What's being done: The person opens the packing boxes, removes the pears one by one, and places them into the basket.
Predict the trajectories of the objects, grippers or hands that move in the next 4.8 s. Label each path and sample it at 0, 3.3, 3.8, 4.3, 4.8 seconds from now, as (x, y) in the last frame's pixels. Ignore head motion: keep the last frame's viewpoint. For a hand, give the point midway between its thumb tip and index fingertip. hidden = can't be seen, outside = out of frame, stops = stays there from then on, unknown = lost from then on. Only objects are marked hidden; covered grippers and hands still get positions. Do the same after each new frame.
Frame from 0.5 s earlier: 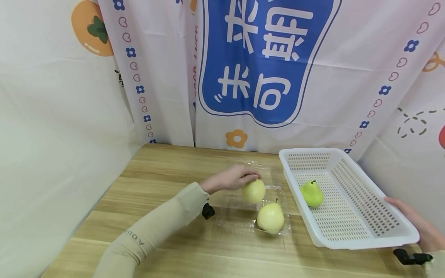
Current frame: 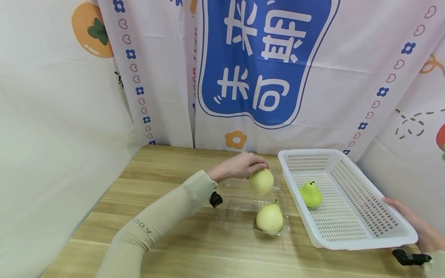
yellow pear: (261, 181) (334, 211) stops
left hand: (261, 168) (335, 197) (337, 190) (322, 170) (302, 167)

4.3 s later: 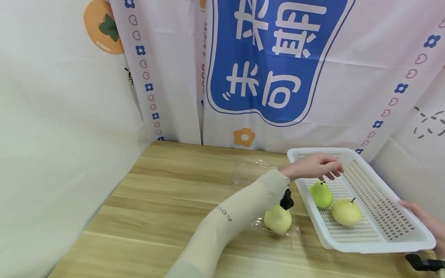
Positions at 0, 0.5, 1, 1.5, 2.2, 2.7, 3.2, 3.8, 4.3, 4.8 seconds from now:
yellow pear: (277, 219) (277, 219) (277, 219) (277, 219) (277, 219) (277, 219) (276, 219) (275, 219) (275, 218) (276, 209)
left hand: (334, 170) (313, 166) (292, 179) (284, 197) (282, 210) (283, 215) (283, 218) (282, 219) (281, 217) (280, 208)

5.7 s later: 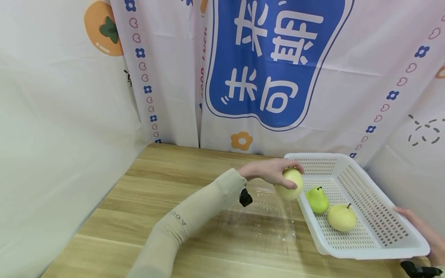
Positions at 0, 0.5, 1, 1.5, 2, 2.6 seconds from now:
yellow pear: (289, 184) (303, 171) (314, 164) (314, 167) (317, 175) (312, 184)
left hand: (293, 181) (307, 168) (318, 161) (318, 165) (322, 176) (317, 182)

